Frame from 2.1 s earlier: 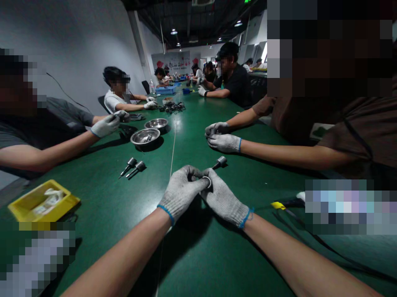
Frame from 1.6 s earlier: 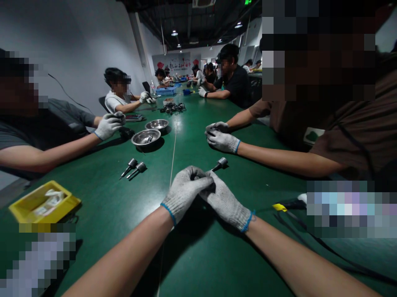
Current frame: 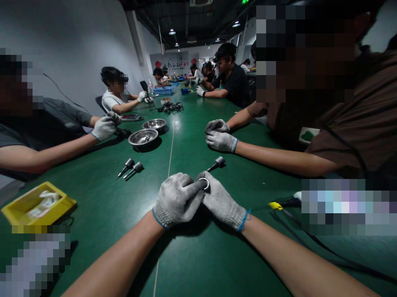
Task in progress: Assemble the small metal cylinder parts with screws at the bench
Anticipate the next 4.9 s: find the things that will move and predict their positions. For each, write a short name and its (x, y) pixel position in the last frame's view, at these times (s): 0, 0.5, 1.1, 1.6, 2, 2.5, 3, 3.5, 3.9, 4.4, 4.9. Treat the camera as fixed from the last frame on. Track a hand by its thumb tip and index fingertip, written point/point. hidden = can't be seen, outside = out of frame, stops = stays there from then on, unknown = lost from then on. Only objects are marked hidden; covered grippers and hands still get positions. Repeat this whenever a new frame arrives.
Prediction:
metal cylinder part with shaft: (203, 183) (205, 184) (206, 182) (204, 184) (203, 183) (193, 178) (196, 181) (193, 178) stops
left hand: (200, 193)/(205, 184) (200, 194)/(207, 182) (197, 190)/(204, 177) (201, 189)/(200, 179) (204, 188)/(204, 181) (193, 182)/(192, 176) (195, 184)/(193, 178) (193, 182)/(191, 176) stops
right hand: (196, 192)/(197, 186) (197, 192)/(197, 186) (195, 190)/(198, 184) (200, 192)/(197, 181) (198, 194)/(199, 163) (198, 187)/(189, 180) (199, 187)/(198, 183) (196, 187)/(190, 181) stops

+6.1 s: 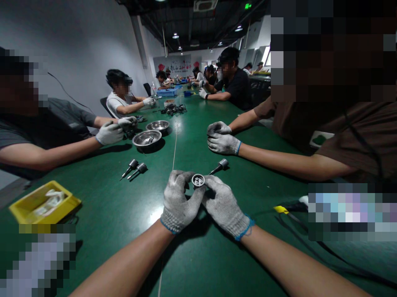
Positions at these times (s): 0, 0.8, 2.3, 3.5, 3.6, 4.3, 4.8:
metal cylinder part with shaft: (198, 181) (155, 156) hidden (143, 169) stops
left hand: (198, 183)/(195, 178) (161, 158)/(154, 157) (149, 169)/(145, 169) (180, 181)/(183, 182) (183, 181)/(187, 179) (189, 177)/(191, 175) (214, 171)/(211, 170)
right hand: (201, 192)/(194, 185) (198, 187)/(197, 180) (214, 175)/(212, 173) (234, 171)/(227, 162) (236, 171)/(229, 162) (236, 171)/(227, 162) (226, 172)/(229, 162)

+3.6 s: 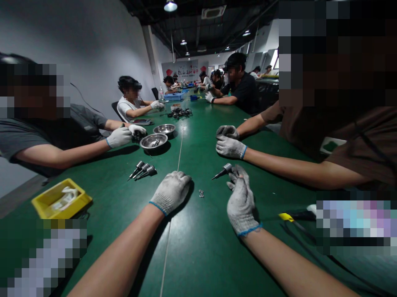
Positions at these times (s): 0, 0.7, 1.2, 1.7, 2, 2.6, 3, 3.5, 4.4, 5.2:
metal cylinder part with shaft: (226, 169) (226, 169) (227, 168) (222, 163) (222, 170) (221, 173) (221, 175) (221, 174) (214, 175) (214, 175)
left hand: (188, 184)/(192, 182) (193, 180)/(195, 178) (219, 175)/(216, 173) (213, 172)/(213, 173) (208, 180)/(210, 180) (207, 183)/(207, 183) (208, 184)/(208, 186) (208, 184)/(210, 186) (210, 186)/(212, 185) (194, 187)/(200, 186)
right hand: (240, 175)/(234, 166) (240, 175)/(232, 167) (230, 176)/(234, 166) (226, 175)/(234, 164) (222, 173)/(226, 161) (217, 179)/(221, 164) (216, 181)/(221, 164) (218, 181)/(223, 164) (215, 181)/(216, 166) (214, 177)/(216, 163)

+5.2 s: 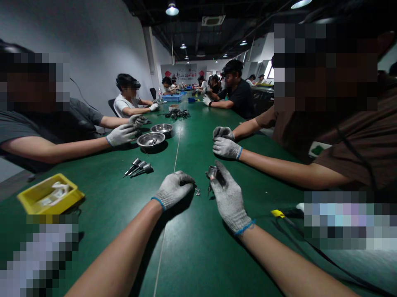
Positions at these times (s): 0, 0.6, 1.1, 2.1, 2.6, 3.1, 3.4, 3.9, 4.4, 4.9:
metal cylinder part with shaft: (212, 172) (217, 174) (216, 174) (219, 177) stops
left hand: (190, 185)/(196, 185) (195, 188)/(198, 190) (195, 188)/(197, 190) (194, 178)/(197, 177) (199, 180)/(201, 178) (200, 181)/(203, 179) stops

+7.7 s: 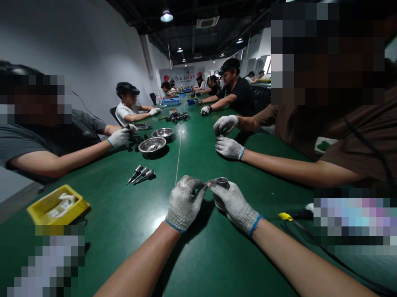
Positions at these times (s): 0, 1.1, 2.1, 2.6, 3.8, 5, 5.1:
metal cylinder part with shaft: (222, 182) (225, 182) (223, 184) hidden (222, 183) (220, 192) (220, 193)
left hand: (203, 185)/(202, 188) (206, 187)/(206, 187) (205, 187)/(205, 188) (206, 187)/(206, 188) (202, 186)/(205, 185) (214, 190)/(218, 193) (214, 190)/(218, 194)

